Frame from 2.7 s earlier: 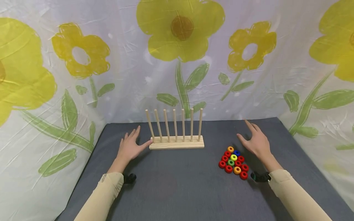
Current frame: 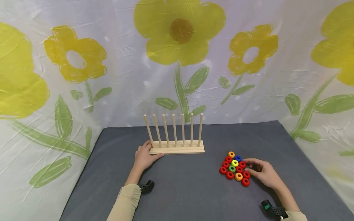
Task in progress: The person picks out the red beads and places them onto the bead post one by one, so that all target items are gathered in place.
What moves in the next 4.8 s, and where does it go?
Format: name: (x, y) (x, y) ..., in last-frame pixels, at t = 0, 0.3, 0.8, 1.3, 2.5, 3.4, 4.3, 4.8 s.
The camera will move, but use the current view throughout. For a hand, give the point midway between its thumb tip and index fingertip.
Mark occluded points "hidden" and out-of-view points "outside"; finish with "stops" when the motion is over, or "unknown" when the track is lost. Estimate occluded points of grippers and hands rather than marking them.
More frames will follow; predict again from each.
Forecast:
red ring bead: (242, 165) (242, 165) (242, 164) (243, 162) (243, 156) (237, 151) (230, 146) (226, 143)
right hand: (238, 164) (237, 163) (236, 164) (237, 162) (237, 156) (232, 151) (225, 146) (222, 144)

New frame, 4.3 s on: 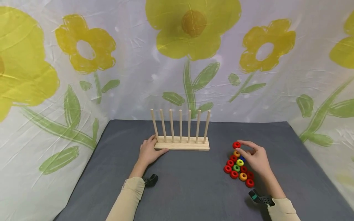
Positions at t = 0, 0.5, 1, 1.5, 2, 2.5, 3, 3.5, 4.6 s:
red ring bead: (236, 145) (233, 142) (227, 140) (222, 137) (220, 134) (218, 131) (216, 129) (215, 126) (214, 119)
right hand: (232, 145) (228, 142) (222, 139) (218, 137) (216, 134) (213, 131) (211, 130) (210, 127) (209, 119)

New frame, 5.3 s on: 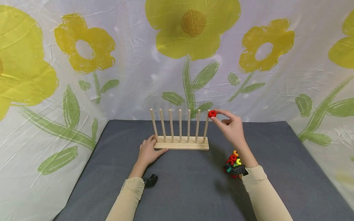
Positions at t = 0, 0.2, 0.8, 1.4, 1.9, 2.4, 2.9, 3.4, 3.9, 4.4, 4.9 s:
red ring bead: (212, 114) (212, 113) (211, 110) (209, 110) (208, 112) (204, 141) stops
right hand: (208, 115) (208, 113) (207, 110) (205, 110) (204, 112) (204, 113) (204, 115) (207, 118) (211, 123) (214, 126) (219, 129)

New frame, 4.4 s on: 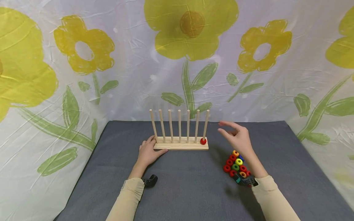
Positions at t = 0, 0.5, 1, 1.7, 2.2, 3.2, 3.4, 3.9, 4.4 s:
right hand: (214, 126) (218, 129) (222, 131) (226, 135) (229, 138) (241, 148) (244, 151) (246, 157) (246, 160)

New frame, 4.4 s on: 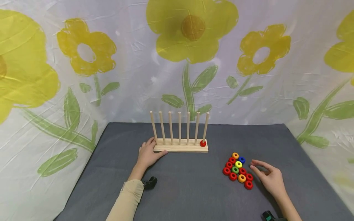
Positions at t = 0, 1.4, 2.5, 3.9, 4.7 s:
red ring bead: (249, 177) (249, 177) (249, 177) (248, 164) (241, 158)
right hand: (245, 162) (244, 174) (244, 175) (242, 163) (236, 158)

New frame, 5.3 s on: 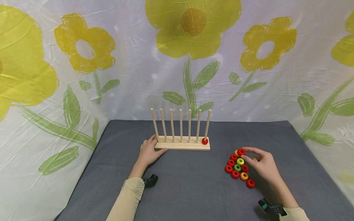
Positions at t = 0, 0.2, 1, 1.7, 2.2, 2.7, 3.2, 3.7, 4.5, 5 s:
red ring bead: (241, 152) (240, 150) (239, 145) (235, 140) (231, 137) (228, 134) (226, 132) (224, 130) (221, 126) (219, 124)
right hand: (236, 152) (235, 150) (234, 145) (230, 141) (226, 137) (224, 134) (221, 131) (220, 130) (217, 127) (215, 125)

